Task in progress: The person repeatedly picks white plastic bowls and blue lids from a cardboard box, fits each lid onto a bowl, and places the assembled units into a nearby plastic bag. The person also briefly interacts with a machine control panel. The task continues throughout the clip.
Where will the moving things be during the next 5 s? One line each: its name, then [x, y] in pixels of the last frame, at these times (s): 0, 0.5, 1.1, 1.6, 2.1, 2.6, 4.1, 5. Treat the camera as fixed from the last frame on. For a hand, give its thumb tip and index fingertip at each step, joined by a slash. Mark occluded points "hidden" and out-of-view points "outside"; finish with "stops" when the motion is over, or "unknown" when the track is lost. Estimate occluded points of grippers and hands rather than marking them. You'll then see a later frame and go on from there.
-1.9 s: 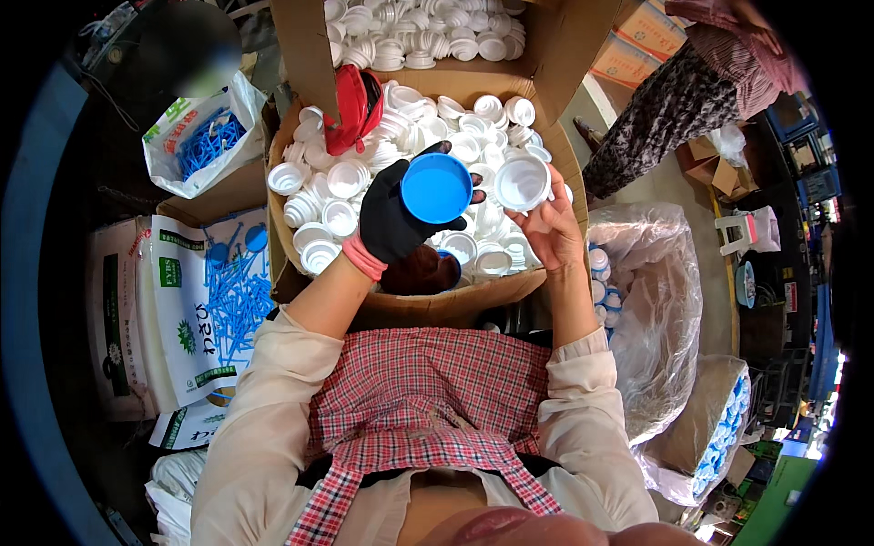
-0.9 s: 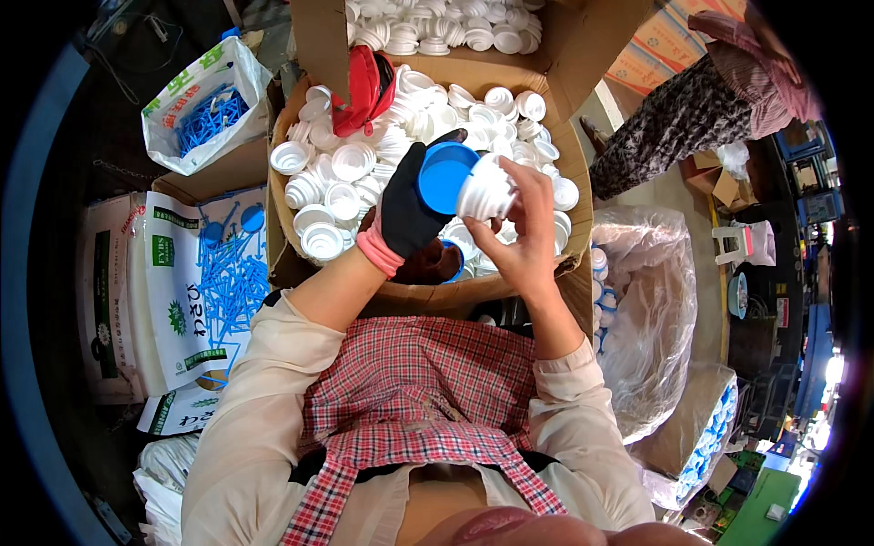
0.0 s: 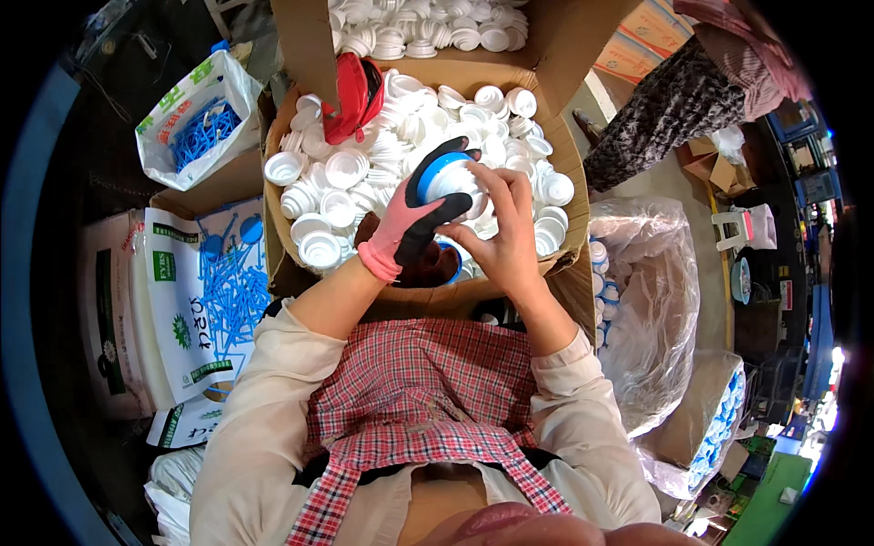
blue plastic lid: [440, 172] [450, 169] [466, 152] [635, 265] hidden hidden hidden hidden
white plastic bowl: [456, 188] [463, 186] [462, 170] [627, 269] hidden hidden hidden hidden
blue plastic lid: [451, 263] [451, 263] [451, 263] [451, 263] [451, 263] hidden [409, 174] [422, 198]
white plastic bowl: hidden hidden hidden hidden hidden hidden [479, 179] [464, 242]
brown cloth: [425, 268] [425, 268] [425, 268] [425, 268] [402, 254] [416, 259] [406, 258] [406, 258]
left hand: [459, 201]/[465, 154] [462, 196]/[465, 162] [444, 174]/[455, 169] [417, 183]/[422, 173] [395, 240]/[389, 224] [391, 247]/[391, 239] [387, 166]/[424, 137] [413, 198]/[425, 173]
right hand: [448, 228]/[479, 164] [465, 213]/[479, 167] [474, 190]/[484, 154] [618, 279]/[635, 270] [596, 310]/[607, 308] [452, 251]/[447, 241] [504, 189]/[503, 158] [481, 274]/[449, 226]

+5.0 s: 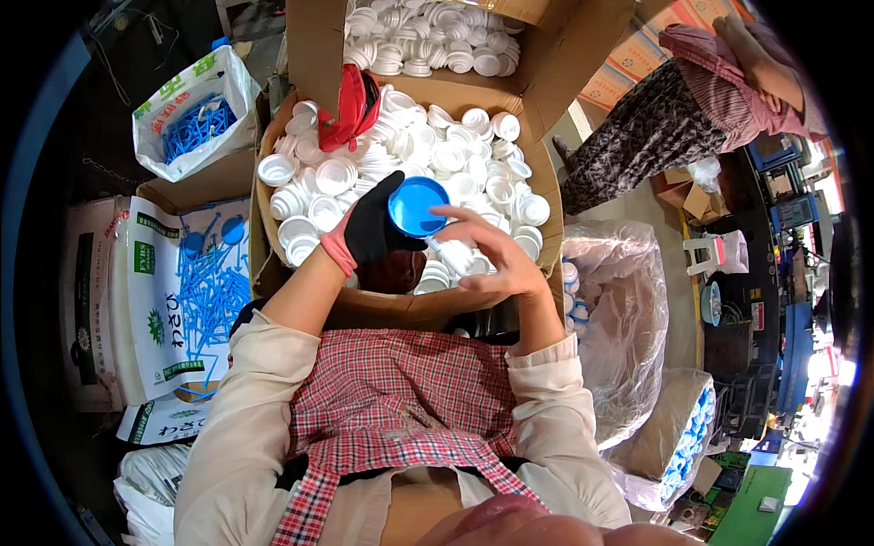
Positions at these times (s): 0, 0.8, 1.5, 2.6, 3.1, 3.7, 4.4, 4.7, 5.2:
blue plastic lid: [418, 206] [409, 202] [413, 195] [556, 371] [535, 374] hidden hidden hidden hidden
white plastic bowl: [457, 251] [432, 213] [429, 212] [563, 373] [539, 376] hidden hidden hidden hidden
brown cloth: [391, 272] [391, 272] [391, 272] [391, 272] [391, 272] [391, 272] [349, 243] [353, 239] [353, 237]
left hand: [409, 205]/[421, 183] [390, 180]/[428, 166] [425, 219]/[433, 170] [385, 191]/[398, 182] [385, 210]/[395, 197] [387, 221]/[384, 204] [414, 234]/[414, 227] [428, 248]/[427, 246] [435, 240]/[431, 237]
right hand: [471, 283]/[445, 235] [427, 243]/[450, 191] [425, 247]/[440, 193] [565, 368]/[571, 368] [535, 377]/[551, 376] [561, 282]/[564, 278] [359, 261]/[356, 242] [371, 271]/[364, 251] [382, 265]/[377, 244]

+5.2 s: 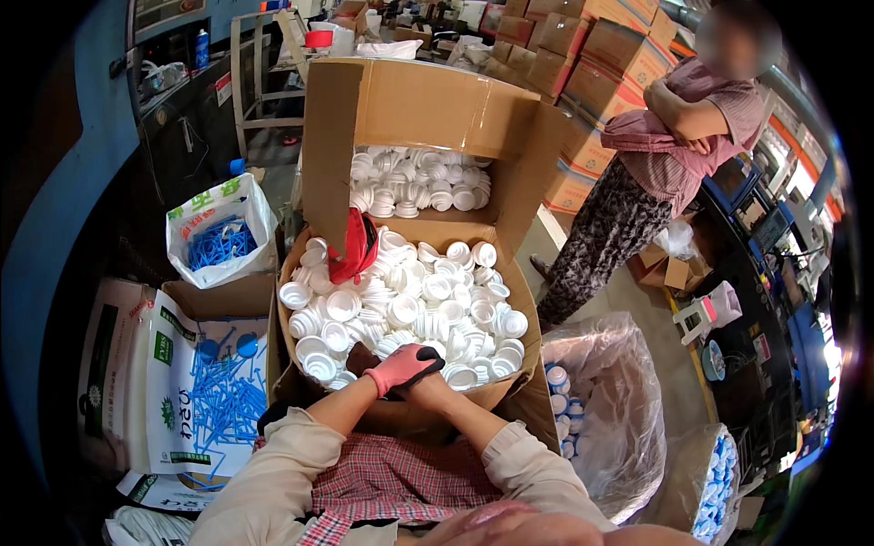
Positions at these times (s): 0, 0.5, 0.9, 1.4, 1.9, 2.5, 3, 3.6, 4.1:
brown cloth: [367, 363] [363, 362] [371, 369] [369, 361] [368, 363] [394, 377] [394, 377] [390, 381] [373, 375]
left hand: [438, 364]/[434, 362] [424, 358]/[419, 348] [419, 345]/[412, 339] [438, 349]/[437, 353] [434, 348]/[430, 352] [428, 346]/[434, 339] [427, 337]/[434, 344] [384, 318]/[389, 317] [288, 287]/[279, 278]
right hand: [392, 387]/[388, 370] [381, 382]/[376, 365] [385, 386]/[380, 372] [399, 386]/[394, 371] [397, 386]/[392, 368] [417, 371]/[424, 371] [628, 543]/[660, 431] [406, 373]/[409, 356] [392, 395]/[389, 380]

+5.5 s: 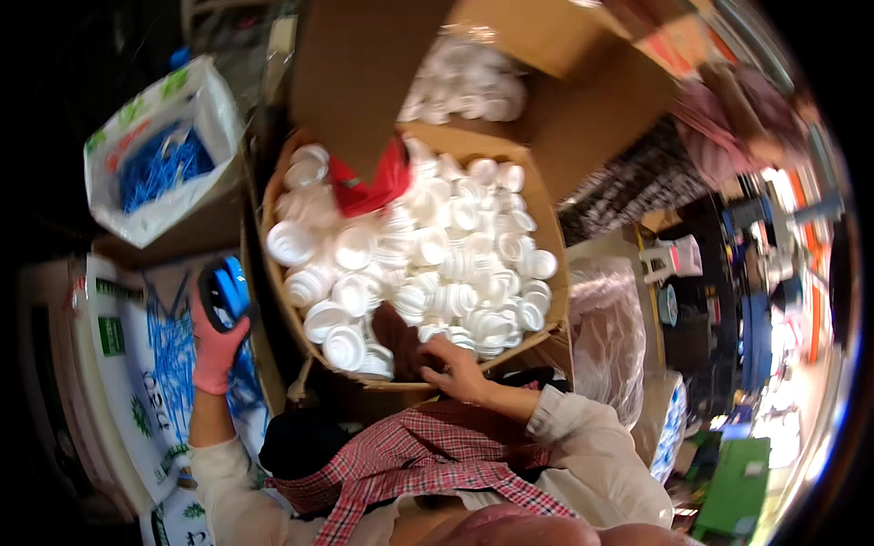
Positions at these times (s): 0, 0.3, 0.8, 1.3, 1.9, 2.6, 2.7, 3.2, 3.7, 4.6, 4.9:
blue plastic lid: [228, 289] [367, 249] [380, 259] [380, 259] [477, 270] [440, 258] [453, 263] [476, 282] [479, 288] [523, 299] [531, 300]
blue plastic lid: [235, 278] [393, 257] [465, 305] [419, 322] stops
white plastic bowl: hidden hidden hidden hidden hidden hidden hidden [474, 277] [536, 282] [513, 307] [510, 305]
brown cloth: [399, 341] [438, 314] [485, 347] [477, 339] [489, 319] [442, 347] stops
left hand: [244, 304]/[209, 265] [374, 256]/[370, 220] [449, 263]/[484, 280] [422, 283]/[406, 255] [461, 271]/[455, 249] [394, 226]/[439, 222] [395, 220]/[457, 223] [423, 240]/[472, 235] [433, 243]/[472, 238] [519, 312]/[502, 253] [525, 322]/[508, 255]
right hand: [426, 370]/[423, 353] [464, 318]/[464, 301] [486, 349]/[487, 339] [477, 329]/[477, 314] [491, 314]/[500, 291] [459, 307]/[468, 276] [476, 284]/[482, 261] [469, 290]/[473, 258] [528, 311]/[547, 264] [498, 334]/[537, 290] [519, 335]/[539, 269]

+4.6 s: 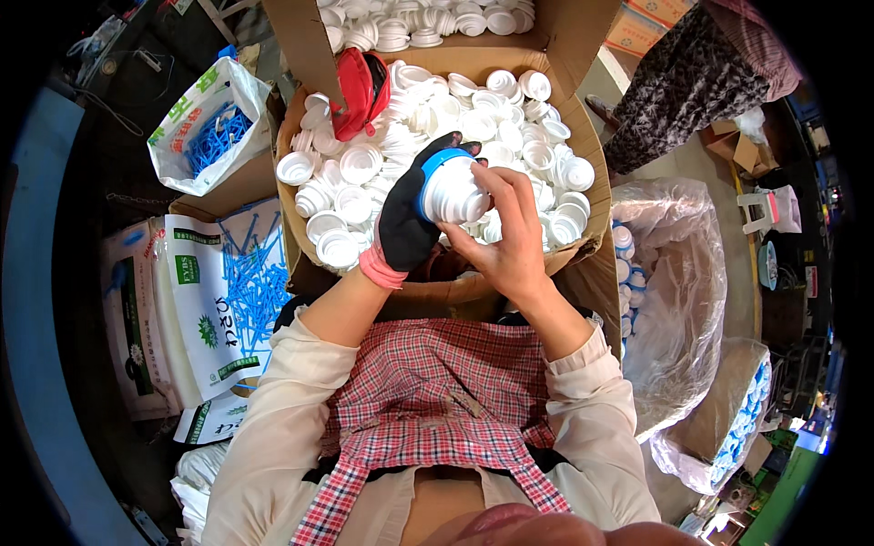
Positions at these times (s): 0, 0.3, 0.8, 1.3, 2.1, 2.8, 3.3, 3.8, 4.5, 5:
blue plastic lid: [440, 173] [437, 170] [505, 181] [607, 347] hidden hidden hidden hidden hidden hidden
blue plastic lid: [412, 228] [412, 228] [412, 228] [412, 228] [414, 220] [390, 163] [403, 171] [439, 159] [398, 159] [431, 189]
white plastic bowl: [456, 191] [450, 188] [494, 193] [602, 349] hidden hidden hidden hidden hidden hidden
white plastic bowl: hidden hidden hidden hidden [465, 205] [464, 165] [487, 209] [453, 223] [506, 163] [472, 191]
left hand: [460, 196]/[454, 141] [452, 202]/[456, 140] [443, 186]/[443, 137] [407, 170]/[426, 159] [401, 235]/[427, 204] [343, 127]/[408, 120] [362, 121]/[435, 132] [431, 169]/[428, 117] [357, 125]/[414, 108] [415, 150]/[464, 146]
right hand: [453, 225]/[476, 168] [461, 222]/[490, 149] [500, 223]/[522, 170] [602, 346]/[614, 343] [472, 207]/[469, 189] [482, 168]/[476, 137] [499, 243]/[483, 192] [462, 257]/[444, 206] [517, 207]/[531, 135] [469, 228]/[480, 166]

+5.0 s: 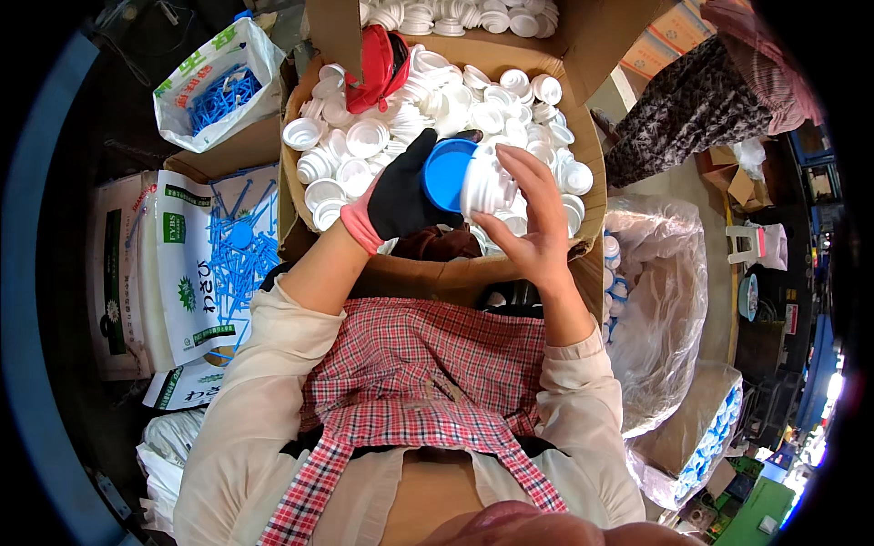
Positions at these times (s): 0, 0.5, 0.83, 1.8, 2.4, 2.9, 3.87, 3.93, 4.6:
blue plastic lid: [449, 175] [456, 173] [453, 172] [650, 268] [576, 389] hidden hidden hidden hidden
white plastic bowl: [488, 183] [476, 181] [474, 182] [645, 276] [573, 391] hidden hidden hidden hidden
blue plastic lids: [240, 235] [240, 235] [240, 235] [240, 235] [240, 235] [240, 235] [240, 235] [242, 232] [213, 157]
left hand: [435, 136]/[480, 140] [446, 142]/[490, 143] [471, 180]/[487, 141] [450, 165]/[469, 141] [415, 150]/[426, 139] [220, 183]/[230, 174] [290, 246]/[278, 223] [303, 266]/[296, 242] [310, 190]/[283, 147]
right hand: [479, 218]/[499, 159] [475, 214]/[487, 161] [475, 216]/[484, 163] [634, 284]/[652, 267] [577, 383]/[588, 385] [611, 288]/[614, 274] [450, 240]/[449, 234] [452, 244]/[451, 234] [455, 260]/[439, 234]

